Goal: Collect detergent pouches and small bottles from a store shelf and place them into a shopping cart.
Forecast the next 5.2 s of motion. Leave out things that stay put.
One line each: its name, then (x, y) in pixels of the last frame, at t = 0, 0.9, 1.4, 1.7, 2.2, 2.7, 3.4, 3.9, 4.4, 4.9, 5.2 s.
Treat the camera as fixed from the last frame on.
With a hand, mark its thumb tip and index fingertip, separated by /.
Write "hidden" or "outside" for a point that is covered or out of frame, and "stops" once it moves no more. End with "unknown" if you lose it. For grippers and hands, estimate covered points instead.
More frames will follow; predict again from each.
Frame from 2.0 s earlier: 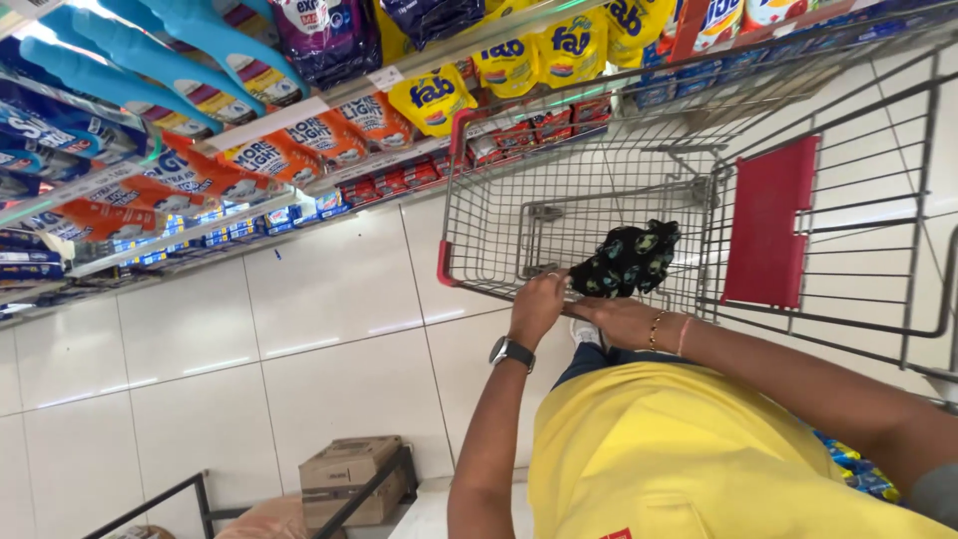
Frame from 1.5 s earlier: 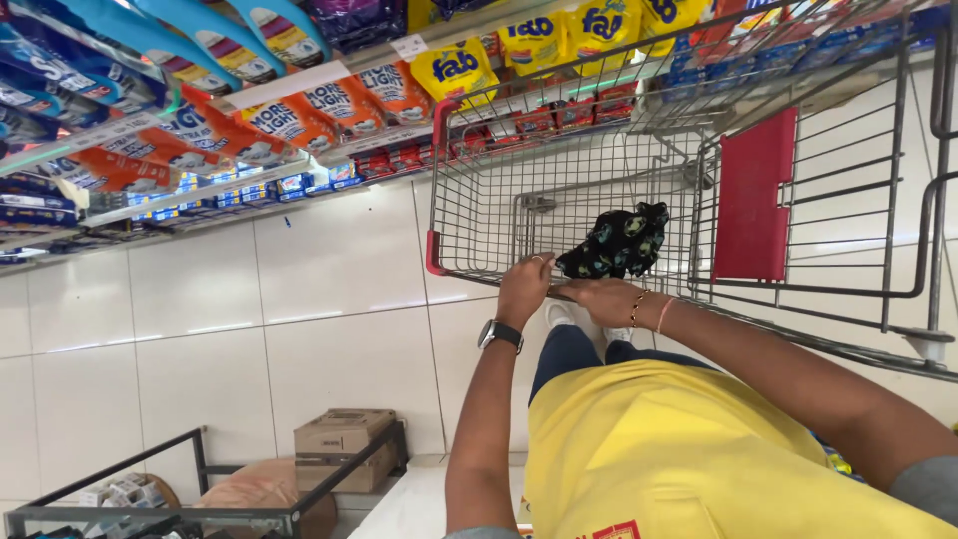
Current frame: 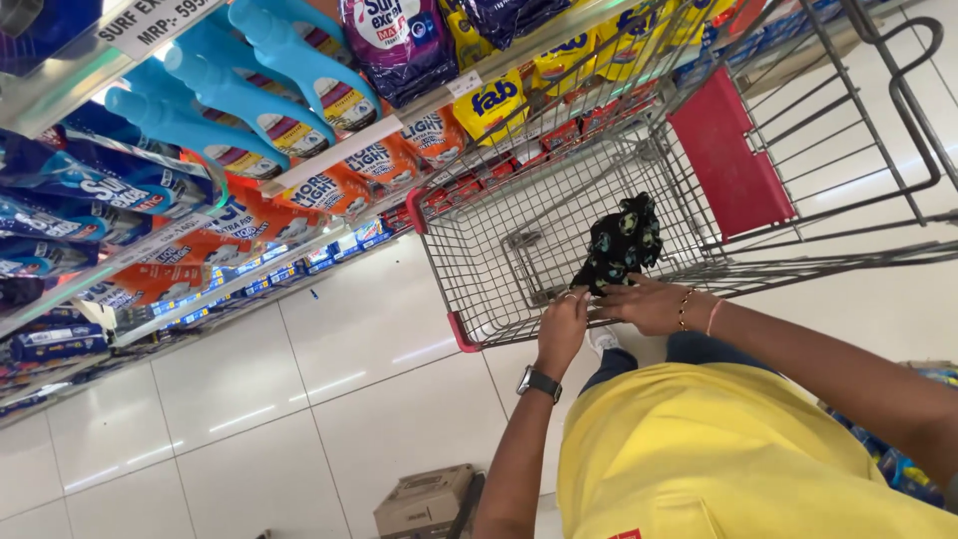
wire shopping cart with red trim: (614, 210) (604, 180) stops
left hand: (587, 294)/(586, 288) (562, 307)/(561, 303) (567, 185)/(561, 163) (603, 113)/(582, 61) outside outside outside outside outside outside outside
right hand: (637, 316)/(593, 312) (590, 351)/(568, 319) (597, 231)/(578, 169) (617, 157)/(599, 65) outside outside outside outside outside outside outside

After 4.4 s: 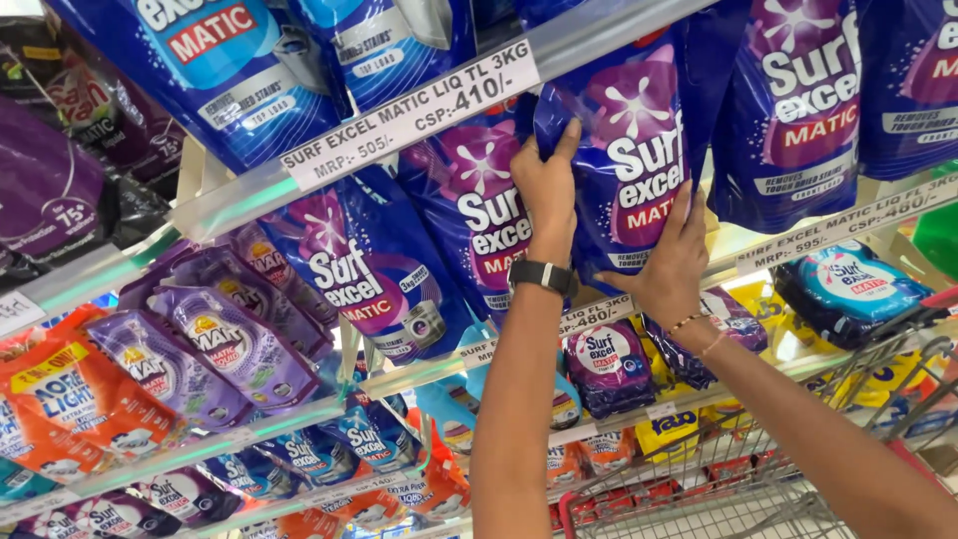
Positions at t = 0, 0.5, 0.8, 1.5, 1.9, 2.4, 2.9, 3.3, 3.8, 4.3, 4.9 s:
large blue Surf Excel liquid pouch: (626, 162) (626, 159) (627, 154) (608, 204) (604, 209) (610, 194) (624, 169) (628, 147) (608, 154) (683, 251) (683, 251)
left hand: (575, 121)/(573, 124) (586, 151)/(570, 139) (588, 150)/(572, 132) (592, 192)/(521, 166) (585, 195)/(522, 171) (587, 206)/(530, 177) (594, 204)/(544, 177) (597, 202)/(549, 173) (571, 213)/(517, 192) (682, 279)/(625, 252) (723, 365)/(670, 351)
right hand: (595, 279)/(691, 186) (596, 275)/(689, 193) (594, 273)/(689, 190) (592, 280)/(673, 199) (592, 282)/(672, 204) (597, 276)/(675, 205) (601, 271)/(689, 203) (605, 271)/(689, 200) (604, 282)/(666, 208) (727, 324)/(730, 262) (742, 360)/(755, 317)

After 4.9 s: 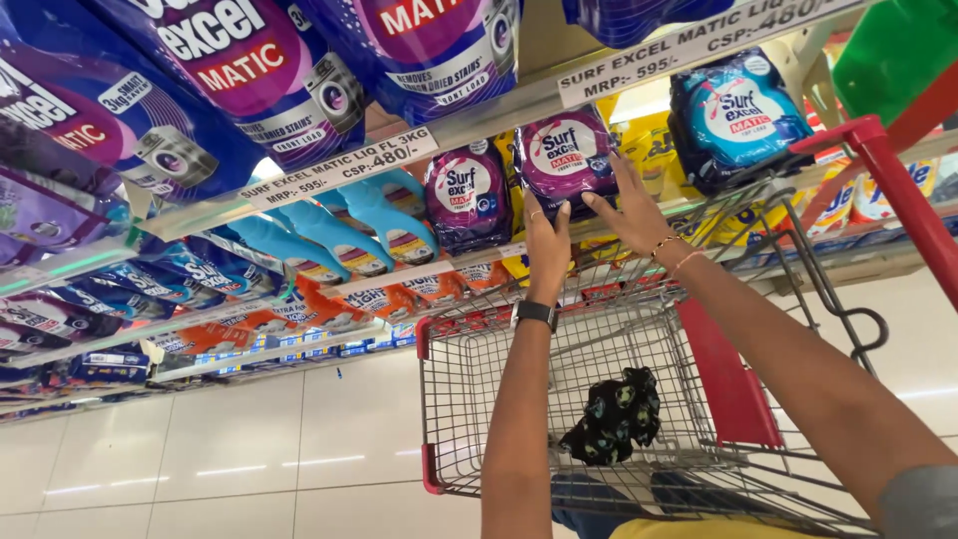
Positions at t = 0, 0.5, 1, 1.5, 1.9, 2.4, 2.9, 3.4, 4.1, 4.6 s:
teal Surf Excel detergent pack: (739, 120) (739, 120) (739, 120) (739, 120) (739, 120) (739, 120) (740, 126) (735, 133) (749, 157) (687, 358)
purple Surf Excel detergent pack: (566, 157) (568, 165) (565, 163) (575, 150) (622, 143) stops
left hand: (568, 204)/(526, 186) (564, 201)/(526, 188) (559, 205)/(526, 189) (563, 203)/(529, 187) (727, 182)/(689, 152) (777, 188)/(700, 161) (734, 167)/(679, 162) (714, 170)/(677, 160) (707, 168)/(687, 170) (669, 369)/(664, 348)
right hand: (587, 200)/(616, 154) (597, 193)/(620, 161) (597, 194)/(620, 163) (604, 186)/(629, 149) (741, 142)/(770, 103) (810, 151)/(842, 108) (740, 149)/(800, 102) (730, 150)/(806, 115) (752, 162)/(785, 138) (689, 390)/(725, 361)

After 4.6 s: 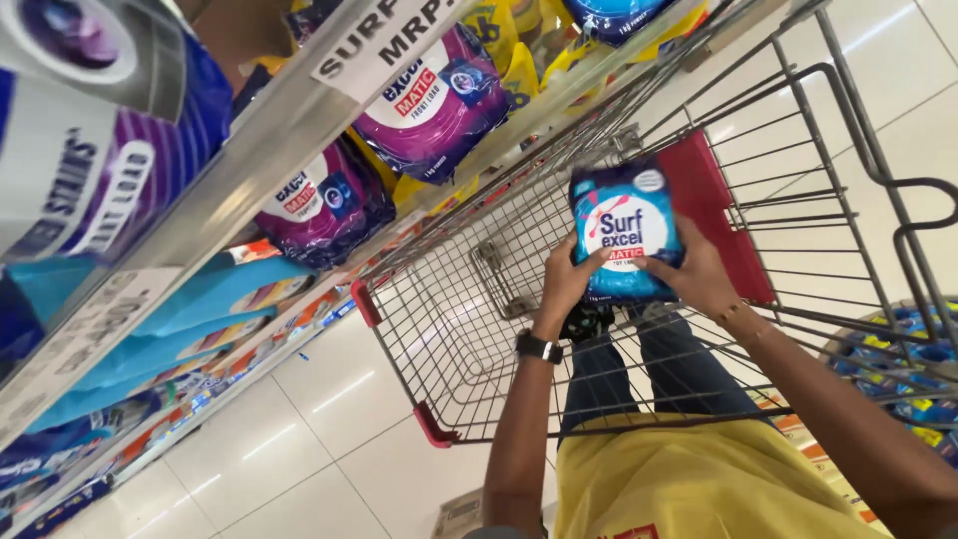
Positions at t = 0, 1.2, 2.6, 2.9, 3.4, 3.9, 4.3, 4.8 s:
teal Surf Excel detergent pack: (624, 232) (596, 177) hidden hidden hidden hidden hidden hidden
teal Surf Excel detergent pack: (617, 15) outside (587, 225) (592, 201) (589, 195) (578, 201) stops
purple Surf Excel detergent pack: (431, 102) (431, 102) (431, 102) (431, 102) (431, 102) (431, 102) (323, 83) (343, 132)
left hand: (610, 252)/(595, 227) outside (586, 257)/(576, 241) (600, 263)/(560, 216) (590, 260)/(556, 245) (404, 135)/(376, 119) (410, 116)/(384, 102) (420, 154)/(408, 137)
right hand: (638, 264)/(661, 213) outside (630, 263)/(637, 246) (615, 255)/(613, 218) (600, 231)/(604, 207) (487, 68)/(483, 40) (439, 51)/(463, 6) (479, 119)/(507, 51)

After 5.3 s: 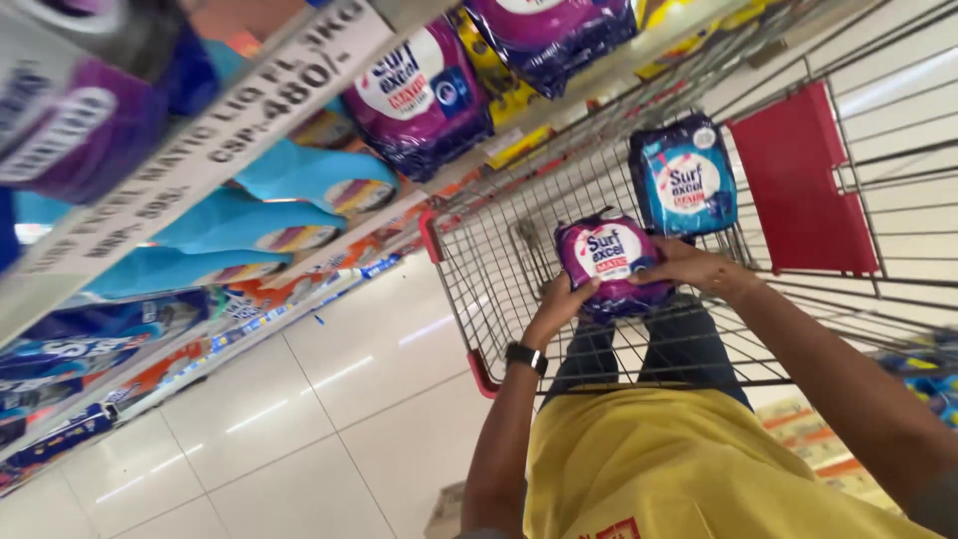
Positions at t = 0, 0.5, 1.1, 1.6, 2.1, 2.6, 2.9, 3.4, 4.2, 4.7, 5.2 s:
purple Surf Excel detergent pack: (611, 264) (594, 209) (601, 220) (601, 220) (601, 220) (601, 220) (601, 220) hidden hidden hidden hidden
purple Surf Excel detergent pack: (551, 33) (551, 33) outside outside (556, 54) (608, 270) (603, 249) (600, 206) stops
purple Surf Excel detergent pack: hidden hidden hidden hidden (536, 25) (536, 25) (536, 25) (536, 25) outside (639, 177) (633, 261)
left hand: (599, 282)/(587, 275) (569, 278)/(557, 228) (497, 49)/(450, 35) (500, 41)/(469, 27) (538, 104)/(519, 91) (583, 291)/(579, 285) (583, 283)/(579, 275) (570, 203)/(556, 177) (493, 39)/(485, 28) (589, 209)/(565, 162) (602, 269)/(600, 256)
right hand: (634, 283)/(627, 247) (639, 262)/(634, 226) outside (576, 6)/outside (639, 78)/(635, 50) (612, 260)/(632, 214) (616, 245)/(635, 198) (634, 172)/(635, 156) (556, 7)/(583, 3) (693, 224)/(699, 216) (673, 266)/(675, 262)

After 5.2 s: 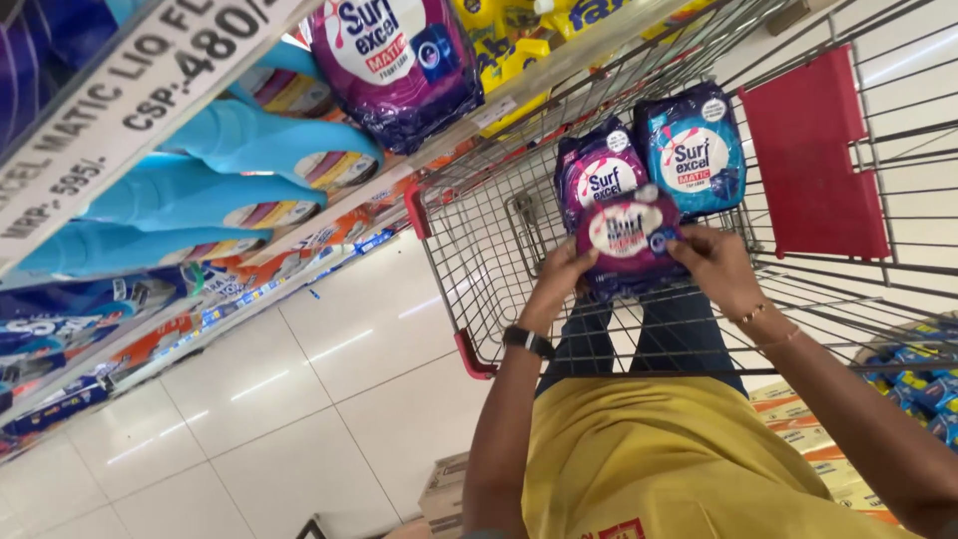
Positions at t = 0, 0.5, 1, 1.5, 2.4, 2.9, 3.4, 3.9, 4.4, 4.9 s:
purple Surf Excel detergent pack: (629, 243) (600, 191) (561, 203) stops
purple Surf Excel detergent pack: (394, 60) (394, 60) (358, 59) (368, 61) (594, 205) (534, 214) (446, 241) stops
purple Surf Excel detergent pack: hidden hidden hidden hidden (409, 65) (409, 65) (409, 65) (389, 58) (397, 85) (543, 271)
left hand: (597, 251)/(596, 239) (594, 252)/(583, 234) (382, 130)/(338, 121) (392, 126)/(375, 111) (596, 234)/(572, 206) (539, 244)/(519, 221) (484, 204)/(485, 189) (426, 130)/(364, 117) (383, 164)/(359, 136) (517, 271)/(519, 270)
right hand: (669, 249)/(671, 245) (644, 235)/(644, 234) (446, 88)/(447, 57) (419, 44)/(445, 9) (624, 253)/(627, 200) (575, 260)/(576, 206) (529, 181)/(515, 162) (418, 68)/(465, 51) (419, 88)/(429, 58) (567, 294)/(566, 252)

